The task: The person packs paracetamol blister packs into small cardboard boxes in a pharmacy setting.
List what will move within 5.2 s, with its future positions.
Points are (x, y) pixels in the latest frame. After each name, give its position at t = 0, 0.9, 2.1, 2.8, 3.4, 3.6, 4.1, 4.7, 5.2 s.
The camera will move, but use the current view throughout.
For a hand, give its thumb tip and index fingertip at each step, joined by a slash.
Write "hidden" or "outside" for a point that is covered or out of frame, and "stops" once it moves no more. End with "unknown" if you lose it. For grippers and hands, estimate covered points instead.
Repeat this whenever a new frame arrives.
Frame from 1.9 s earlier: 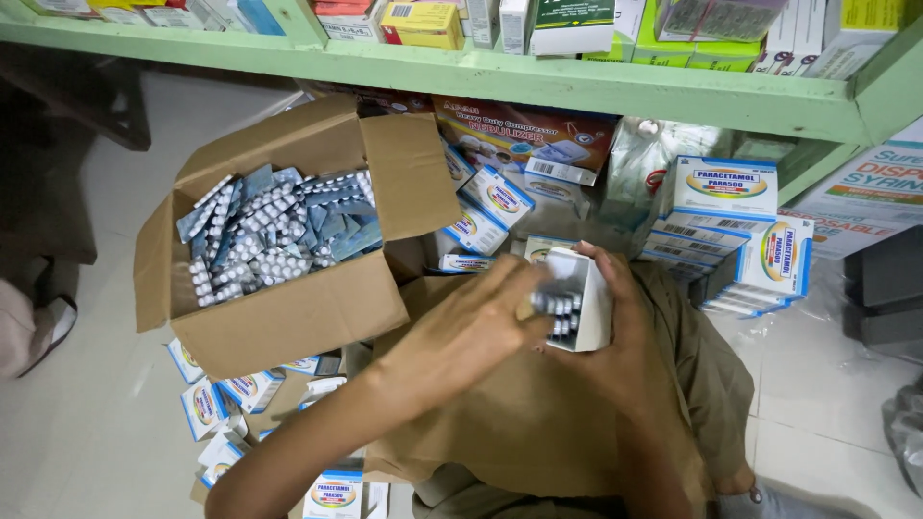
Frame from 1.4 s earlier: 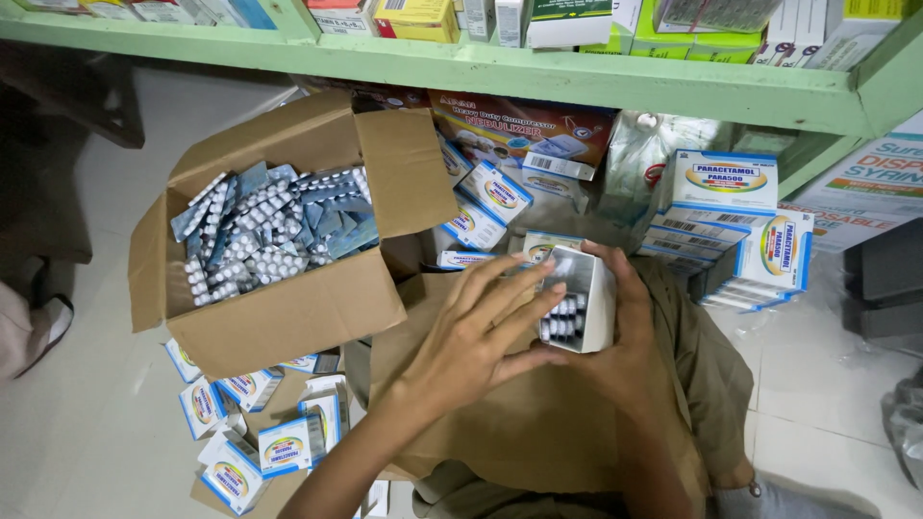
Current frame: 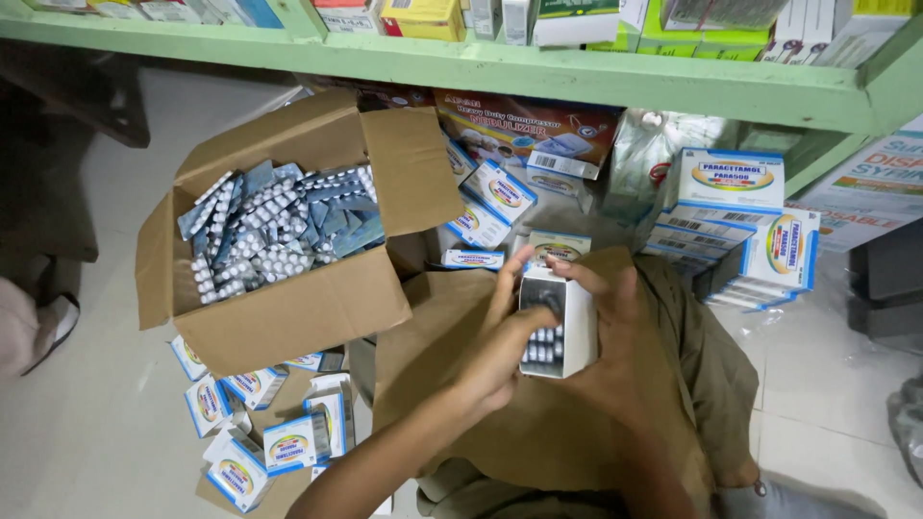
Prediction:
small open paracetamol box: (557, 323) (563, 327) (575, 324) (572, 323) (571, 322) (569, 323) (566, 318) (576, 304) (573, 306)
blister pack of white tablets: (544, 298) (550, 302) (568, 303) (566, 301) (563, 300) (562, 301) hidden hidden hidden
left hand: (551, 320)/(532, 248) (555, 322)/(550, 246) (576, 390)/(568, 330) (575, 388)/(573, 336) (574, 387)/(566, 333) (572, 388)/(557, 333) (574, 372)/(542, 320) (348, 241)/(346, 239) (335, 232)/(329, 216)
right hand: (523, 361)/(632, 277) (521, 363)/(649, 282) (537, 385)/(653, 283) (536, 376)/(653, 278) (534, 367)/(651, 272) (527, 368)/(646, 274) (533, 367)/(645, 272) (542, 352)/(642, 253) (536, 352)/(641, 254)

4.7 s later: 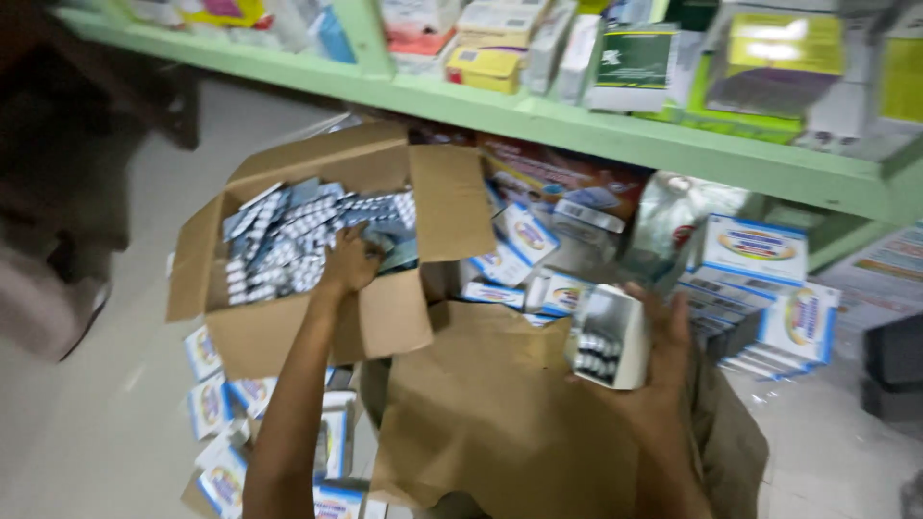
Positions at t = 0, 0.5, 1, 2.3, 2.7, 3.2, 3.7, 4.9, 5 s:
small open paracetamol box: (609, 337) (607, 339) (607, 344) (600, 355) (606, 351) (609, 355) stops
blister pack of white tablets: hidden hidden (361, 215) (594, 331) (601, 325) hidden hidden hidden hidden
left hand: (380, 251)/(378, 249) (368, 240)/(364, 225) (344, 220)/(331, 217) (564, 348)/(595, 348) (579, 343)/(616, 338) (584, 347)/(612, 343) (584, 351)/(624, 343) (584, 353)/(621, 324) (580, 360)/(613, 328)
right hand: (568, 381)/(681, 296) (563, 380)/(681, 297) (563, 391)/(678, 300) (551, 400)/(638, 302) (560, 394)/(649, 300) (561, 393)/(657, 304) (559, 387)/(650, 305) (556, 401)/(647, 303) (557, 396)/(650, 305)

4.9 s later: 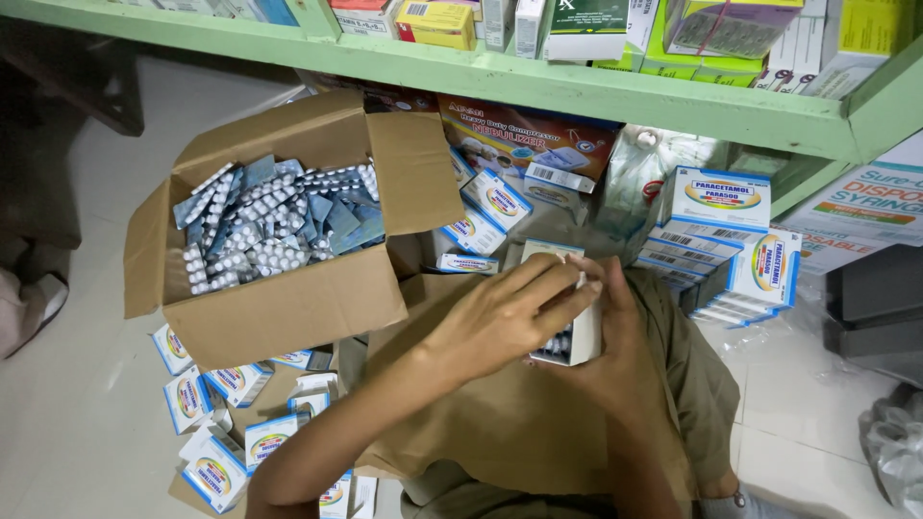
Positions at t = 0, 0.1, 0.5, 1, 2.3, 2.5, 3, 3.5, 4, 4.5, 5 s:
small open paracetamol box: (575, 320) (577, 319) (574, 308) (574, 289) (573, 295) (565, 297) (573, 299) (575, 300) (572, 306) stops
blister pack of white tablets: hidden hidden hidden hidden (262, 220) (273, 220) (495, 296) (503, 311) (519, 311) (534, 318) (544, 324)
left hand: (553, 314)/(587, 282) (550, 322)/(580, 287) (548, 341)/(570, 292) (513, 295)/(503, 256) (284, 223)/(253, 213) (307, 217)/(258, 201) (519, 329)/(475, 279) (525, 343)/(465, 300) (548, 333)/(509, 301) (556, 341)/(530, 304) (558, 346)/(554, 298)
right hand: (530, 365)/(612, 259) (531, 360)/(615, 260) (531, 351)/(614, 253) (543, 338)/(633, 234) (544, 341)/(627, 237) (538, 346)/(620, 236) (539, 347)/(626, 242) (533, 347)/(619, 240) (528, 355)/(611, 253) (527, 354)/(607, 254) (528, 353)/(601, 258)

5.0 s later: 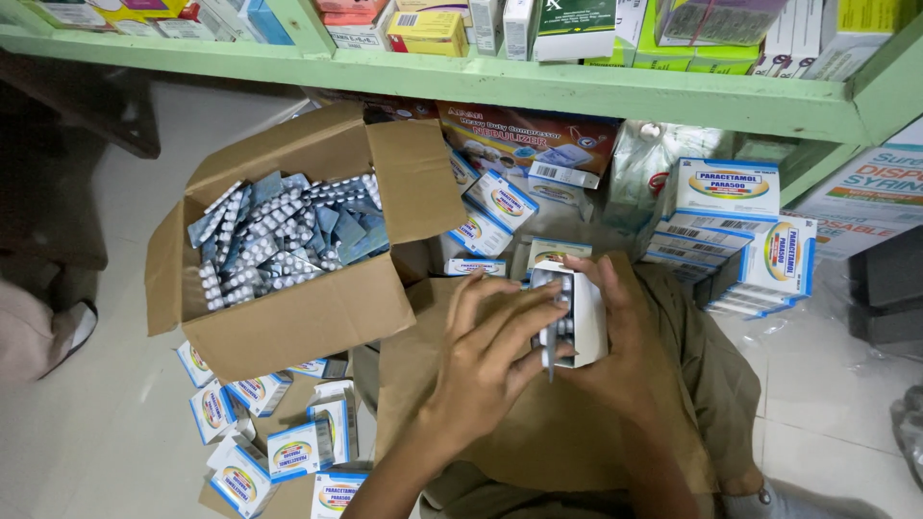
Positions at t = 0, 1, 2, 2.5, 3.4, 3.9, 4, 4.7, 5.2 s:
blister pack of white tablets: (549, 332) (544, 314) hidden hidden hidden hidden hidden hidden hidden
blister pack of white tablets: hidden hidden hidden hidden (373, 233) (456, 286) (459, 295) (485, 285) (501, 301)
left hand: (565, 352)/(557, 305) (563, 347)/(550, 280) (492, 299)/(492, 261) (345, 237)/(361, 214) (358, 242)/(357, 212) (419, 307)/(433, 252) (419, 314)/(440, 258) (484, 324)/(496, 282) (492, 330)/(468, 295)
right hand: (537, 359)/(603, 263) (522, 369)/(591, 264) (548, 354)/(622, 246) (549, 354)/(617, 243) (538, 357)/(610, 242) stops

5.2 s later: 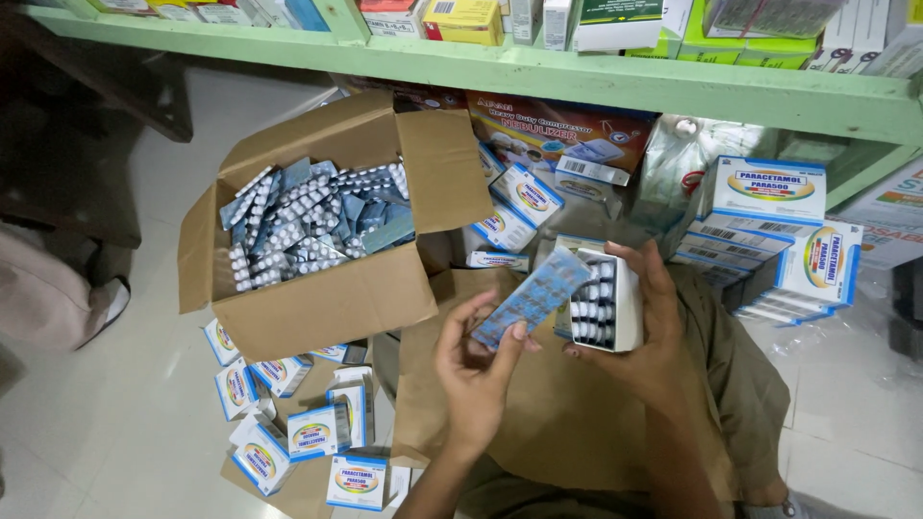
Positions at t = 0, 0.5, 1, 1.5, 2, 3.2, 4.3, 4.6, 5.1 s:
small open paracetamol box: (603, 301) (603, 303) (605, 303) (604, 305) (597, 304) (600, 311) (583, 301) (582, 302) (592, 303)
blister pack of white tablets: (531, 300) (557, 301) (562, 297) (582, 289) (584, 294) hidden hidden hidden hidden
left hand: (521, 329)/(498, 293) (553, 315)/(545, 287) (556, 299)/(552, 280) (633, 286)/(594, 263) (603, 319)/(591, 256) (588, 342)/(590, 302) (309, 246)/(299, 221) (307, 241)/(293, 225) (314, 205)/(288, 187)
right hand: (564, 354)/(650, 241) (566, 357)/(645, 248) (570, 357)/(646, 250) (569, 351)/(637, 255) (563, 354)/(636, 249) (569, 352)/(631, 254) (565, 354)/(624, 243) (563, 354)/(621, 244) (565, 359)/(630, 245)

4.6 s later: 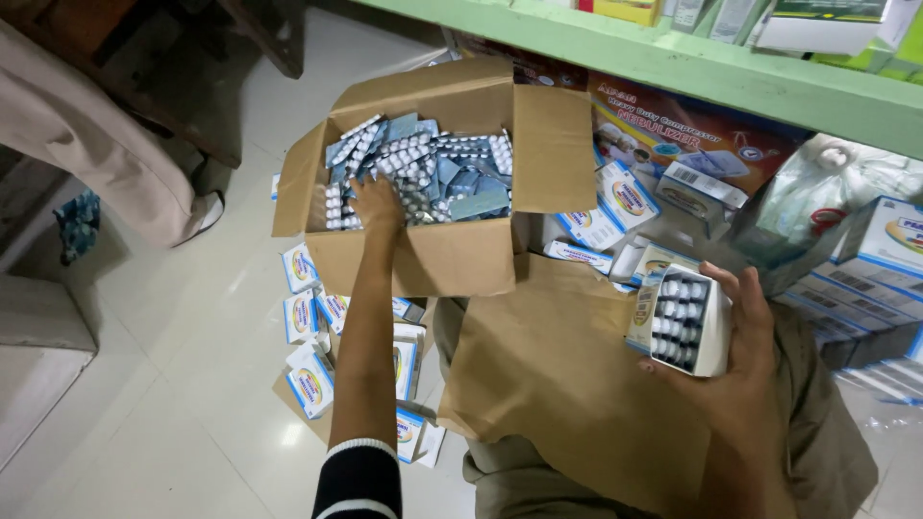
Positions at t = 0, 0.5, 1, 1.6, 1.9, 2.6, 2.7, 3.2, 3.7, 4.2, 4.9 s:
small open paracetamol box: (682, 320) (695, 324) (693, 328) (704, 326) (712, 315) (704, 292) (706, 293) (733, 288) (723, 284) (721, 275) (703, 281)
blister pack of white tablets: hidden (401, 160) (592, 266) (611, 284) (601, 295) (621, 283) (627, 286) (662, 273) (690, 252) (683, 241) hidden
left hand: (389, 195)/(379, 177) (416, 161)/(395, 138) (545, 296)/(531, 235) (585, 320)/(554, 264) (577, 329)/(547, 273) (607, 333)/(589, 277) (611, 332)/(600, 280) (643, 318)/(642, 256) (688, 278)/(698, 208) (694, 269)/(700, 201) (672, 248)/(683, 201)
right hand: (644, 367)/(749, 269) (646, 373)/(762, 273) (640, 375)/(756, 273) (647, 374)/(748, 264) (657, 359)/(761, 246) (652, 342)/(742, 228) (652, 344)/(742, 226) (667, 335)/(778, 224) (670, 334)/(753, 227) (664, 327)/(752, 217) (651, 324)/(722, 232)

